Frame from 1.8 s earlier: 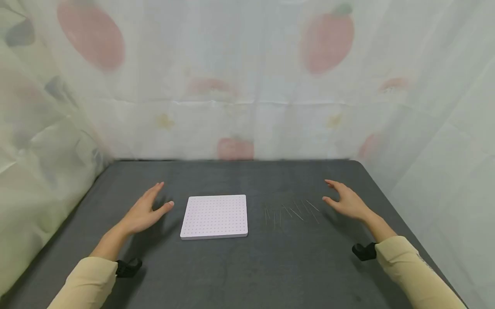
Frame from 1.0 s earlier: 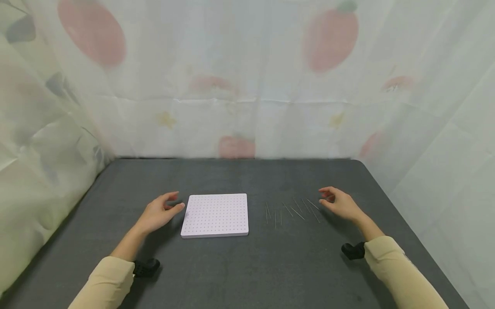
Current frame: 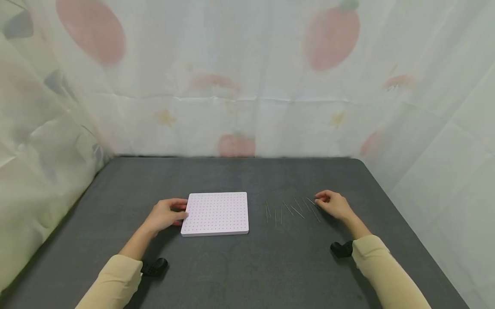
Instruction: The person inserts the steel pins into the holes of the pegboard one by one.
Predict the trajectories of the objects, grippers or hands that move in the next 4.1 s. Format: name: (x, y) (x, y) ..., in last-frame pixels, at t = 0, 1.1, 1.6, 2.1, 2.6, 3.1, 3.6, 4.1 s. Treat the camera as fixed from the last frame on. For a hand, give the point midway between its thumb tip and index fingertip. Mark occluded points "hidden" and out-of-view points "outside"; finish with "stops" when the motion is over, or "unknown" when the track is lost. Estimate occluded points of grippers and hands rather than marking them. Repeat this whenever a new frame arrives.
thin steel pin: (312, 203) (310, 202) (308, 201) (308, 202) (308, 199) (295, 193) (281, 194) (263, 193)
right hand: (312, 200) (308, 204) (308, 204) (308, 204) (309, 198) (294, 193) (277, 190) (258, 188)

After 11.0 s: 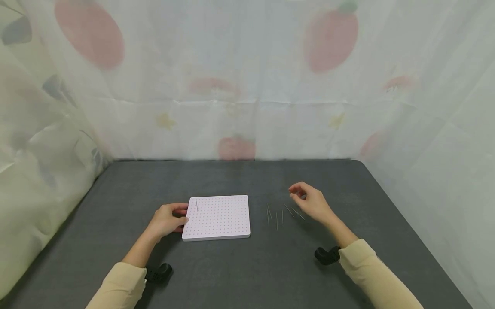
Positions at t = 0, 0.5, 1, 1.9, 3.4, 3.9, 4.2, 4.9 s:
thin steel pin: hidden hidden (317, 217) (314, 215) (308, 210) (309, 210) (310, 210) (301, 203)
right hand: (285, 194) (302, 202) (309, 207) (309, 213) (312, 216) (313, 217) (314, 217) (299, 200)

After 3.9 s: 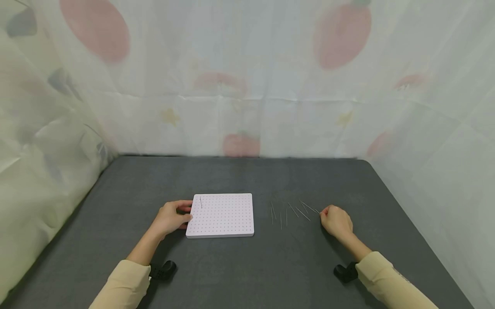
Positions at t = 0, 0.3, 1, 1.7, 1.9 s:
thin steel pin: (315, 209) (315, 210) (307, 203) (279, 192) (269, 193)
right hand: (319, 217) (320, 218) (305, 199) (274, 190) (264, 189)

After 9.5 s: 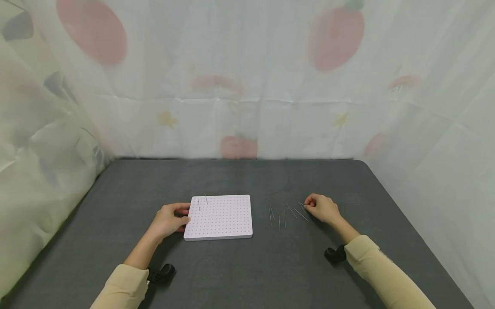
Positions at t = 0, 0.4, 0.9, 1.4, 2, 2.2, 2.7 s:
thin steel pin: (304, 205) (302, 204) (302, 204) (300, 199) (286, 194) (281, 194) hidden
right hand: (301, 207) (302, 206) (302, 206) (299, 199) (282, 193) (277, 191) unknown

